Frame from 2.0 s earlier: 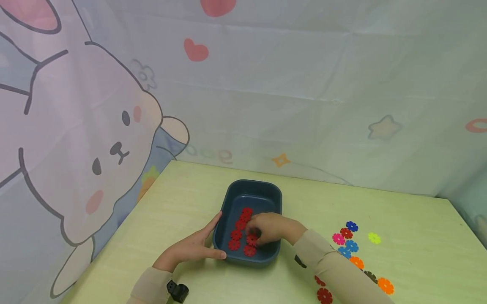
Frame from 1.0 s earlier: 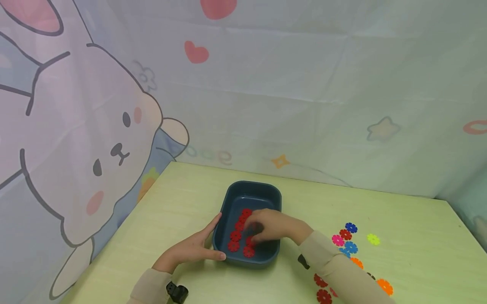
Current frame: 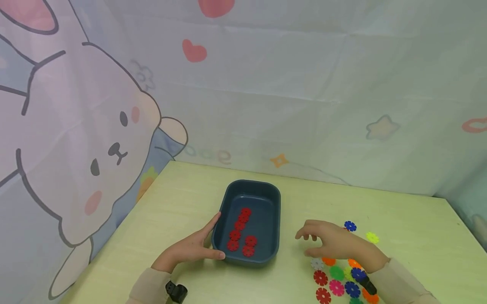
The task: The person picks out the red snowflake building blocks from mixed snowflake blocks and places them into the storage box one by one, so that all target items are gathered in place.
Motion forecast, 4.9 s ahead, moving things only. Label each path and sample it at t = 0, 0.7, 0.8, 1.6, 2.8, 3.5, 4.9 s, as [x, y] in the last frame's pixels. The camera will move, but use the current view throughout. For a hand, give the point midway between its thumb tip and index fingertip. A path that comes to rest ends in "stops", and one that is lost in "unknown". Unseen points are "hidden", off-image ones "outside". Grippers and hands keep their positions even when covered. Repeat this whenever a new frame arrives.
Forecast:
right hand: [294, 241] [308, 274] [309, 275] [309, 273] stops

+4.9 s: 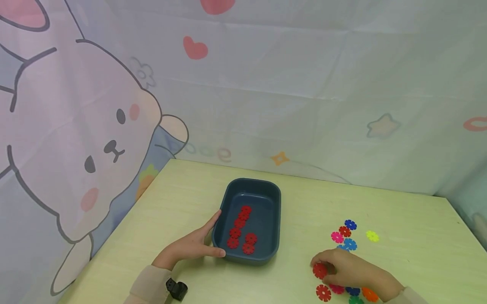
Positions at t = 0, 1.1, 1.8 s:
red snowflake block: [320, 270] [300, 235] hidden
right hand: [309, 268] [291, 234] unknown

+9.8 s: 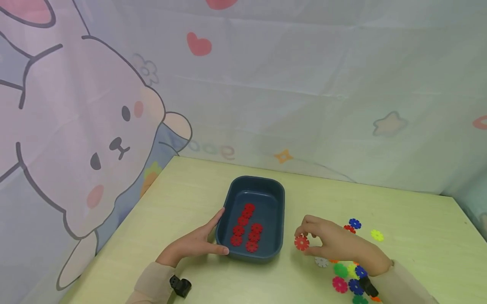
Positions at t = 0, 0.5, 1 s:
red snowflake block: [302, 242] [280, 219] hidden
right hand: [294, 242] [274, 218] unknown

